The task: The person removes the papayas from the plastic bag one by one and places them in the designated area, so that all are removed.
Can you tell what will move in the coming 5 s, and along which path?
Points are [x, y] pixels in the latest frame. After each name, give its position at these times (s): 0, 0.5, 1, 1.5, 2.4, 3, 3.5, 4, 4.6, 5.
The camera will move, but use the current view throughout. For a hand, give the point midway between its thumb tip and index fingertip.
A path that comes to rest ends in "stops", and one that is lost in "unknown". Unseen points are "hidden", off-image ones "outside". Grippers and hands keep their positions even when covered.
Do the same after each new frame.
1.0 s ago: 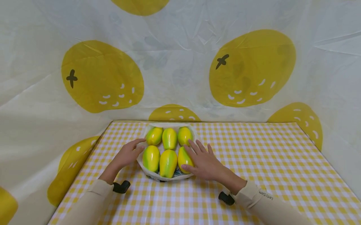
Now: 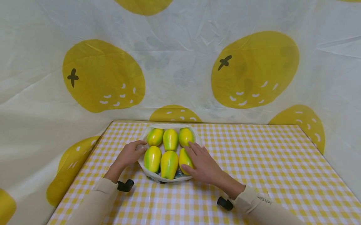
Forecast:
yellow-green papaya: [187, 161] [187, 161] [187, 161] [187, 160] [187, 158] [190, 156] [193, 153] [196, 151] [200, 149] [201, 149]
right hand: [187, 157] [187, 157] [186, 159] [186, 160] [188, 158] [190, 155] [193, 153] [196, 151] [200, 148] [202, 148]

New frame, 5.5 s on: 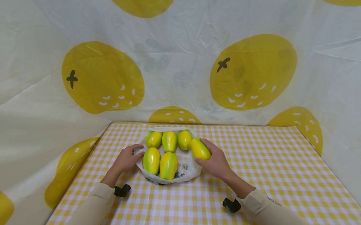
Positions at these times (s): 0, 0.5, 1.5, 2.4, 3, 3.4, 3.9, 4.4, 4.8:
yellow-green papaya: [201, 150] [204, 148] [211, 147] [215, 147] [219, 146] [223, 144] [227, 143] [231, 142] [234, 142]
right hand: [202, 149] [205, 147] [212, 145] [216, 146] [220, 145] [224, 143] [229, 141] [233, 141] [236, 140]

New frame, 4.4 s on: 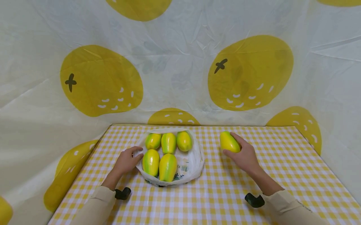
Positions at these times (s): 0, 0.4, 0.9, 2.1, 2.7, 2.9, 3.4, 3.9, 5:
yellow-green papaya: [230, 143] [233, 143] [236, 141] [244, 141] [244, 143] [244, 144] [247, 144] [250, 143] [256, 144]
right hand: [232, 141] [235, 141] [238, 140] [246, 140] [247, 141] [247, 142] [249, 142] [252, 141] [258, 142]

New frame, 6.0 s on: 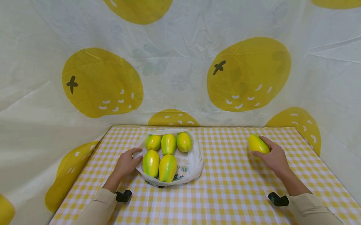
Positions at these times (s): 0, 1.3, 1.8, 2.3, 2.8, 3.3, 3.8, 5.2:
right hand: [261, 144] [258, 147] [256, 148] [257, 147] [254, 142] [245, 143] [238, 144] [218, 147]

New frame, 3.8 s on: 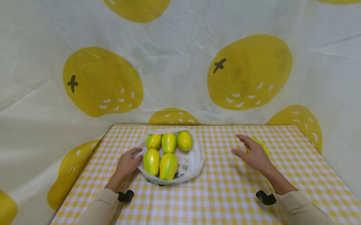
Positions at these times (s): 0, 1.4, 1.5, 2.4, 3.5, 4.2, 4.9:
right hand: [238, 143] [218, 146] [216, 146] [207, 151] [204, 156] [195, 155] [180, 157]

